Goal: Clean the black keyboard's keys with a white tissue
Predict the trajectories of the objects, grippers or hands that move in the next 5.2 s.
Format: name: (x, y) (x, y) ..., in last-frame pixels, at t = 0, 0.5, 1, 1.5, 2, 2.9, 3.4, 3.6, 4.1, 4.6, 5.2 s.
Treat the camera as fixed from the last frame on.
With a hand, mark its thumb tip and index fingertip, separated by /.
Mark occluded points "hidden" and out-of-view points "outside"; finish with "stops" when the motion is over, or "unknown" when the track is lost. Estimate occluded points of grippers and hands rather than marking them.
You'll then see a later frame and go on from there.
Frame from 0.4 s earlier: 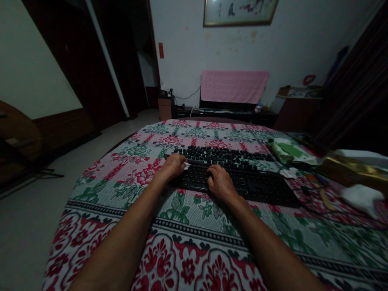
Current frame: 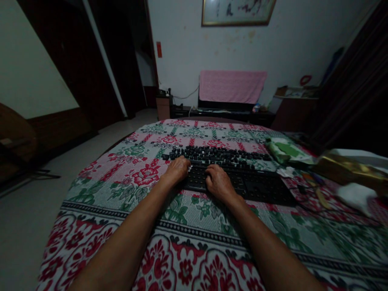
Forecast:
small folded white tissue: (189, 168) (195, 169) (191, 167) (177, 165) (173, 166) (177, 165) (190, 168) (191, 168) (191, 168) (201, 169) (203, 168)
left hand: (185, 167)/(190, 167) (191, 168)/(195, 169) (186, 168)/(191, 167) (172, 165)/(176, 163) (170, 165)/(172, 164) (173, 163)/(176, 162) (186, 166)/(189, 166) (188, 166)/(190, 166) (188, 167)/(191, 166) (197, 167)/(201, 167) (200, 166)/(203, 165)
right hand: (209, 176)/(204, 173) (213, 175)/(207, 172) (213, 175)/(207, 173) (213, 175)/(207, 173) (213, 175)/(207, 173) (218, 173)/(212, 169) stops

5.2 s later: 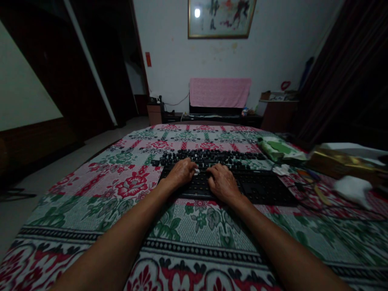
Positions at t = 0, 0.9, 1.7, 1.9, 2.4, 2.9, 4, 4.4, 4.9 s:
small folded white tissue: (196, 171) (193, 170) (191, 168) (190, 168) (190, 167) (190, 168) (187, 169) (188, 169) (179, 166)
left hand: (192, 170)/(196, 169) (190, 167)/(194, 168) (191, 168)/(197, 168) (185, 167)/(191, 168) (186, 165)/(192, 163) (189, 165)/(192, 163) (183, 166)/(188, 165) (184, 165)/(188, 165) (177, 162)/(180, 162)

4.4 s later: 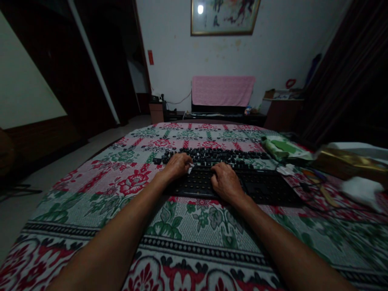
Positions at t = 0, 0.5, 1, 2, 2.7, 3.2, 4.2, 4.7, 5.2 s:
small folded white tissue: (190, 168) (181, 164) (180, 167) hidden (169, 166) (178, 166) (168, 166) (165, 165) (168, 166)
left hand: (186, 164)/(190, 163) (179, 161)/(182, 160) (176, 164)/(179, 163) unknown

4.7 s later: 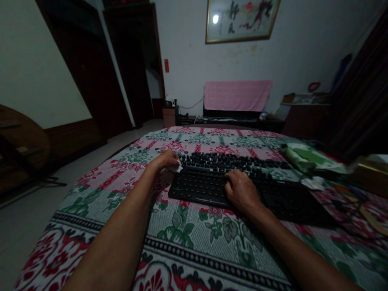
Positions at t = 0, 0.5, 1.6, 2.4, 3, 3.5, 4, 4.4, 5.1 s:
small folded white tissue: (178, 168) (180, 170) (192, 170) (204, 173) (203, 172) (203, 172) (207, 173) (205, 170) (210, 169)
left hand: (176, 166)/(178, 167) (179, 166)/(180, 166) (187, 172)/(194, 170) (200, 173)/(205, 174) (197, 172)/(199, 175) (199, 172)/(200, 175) (201, 172)/(203, 175) (203, 170)/(206, 169) (208, 169)/(211, 165)

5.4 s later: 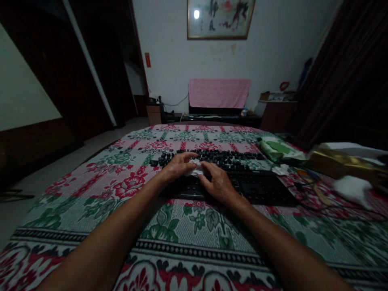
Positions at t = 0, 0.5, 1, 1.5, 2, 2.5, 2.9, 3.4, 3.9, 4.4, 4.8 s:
small folded white tissue: (197, 168) (200, 170) (203, 171) (203, 170) (200, 175) (167, 171) (167, 175) (160, 175) (158, 178) (157, 182) (156, 184)
left hand: (196, 165)/(198, 156) (199, 166)/(201, 159) (199, 168)/(205, 161) (182, 160)/(188, 159) (165, 169)/(166, 167) stops
right hand: (201, 175)/(198, 164) (197, 177)/(199, 168) (201, 175)/(201, 171) (209, 173)/(203, 168) (202, 177)/(200, 175) (173, 170)/(171, 171) (172, 172)/(171, 174) (163, 172)/(161, 172) (161, 176)/(161, 178) (161, 179)/(159, 181) (162, 181)/(159, 183)

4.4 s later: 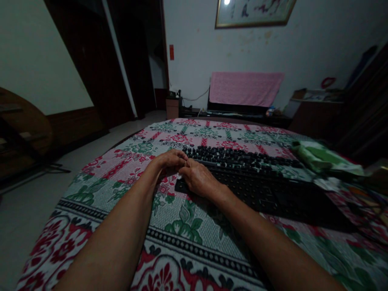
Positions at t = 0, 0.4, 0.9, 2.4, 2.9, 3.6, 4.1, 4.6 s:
small folded white tissue: (179, 176) (179, 178) (182, 176) (180, 181) (182, 178) (185, 175) (200, 174) (200, 178)
right hand: (185, 174)/(182, 176) (185, 176)/(181, 177) (187, 175)/(183, 175) (183, 177)/(180, 180) (188, 175)/(184, 176) (188, 174)/(188, 175) (201, 174)/(200, 174) (203, 178)/(201, 178)

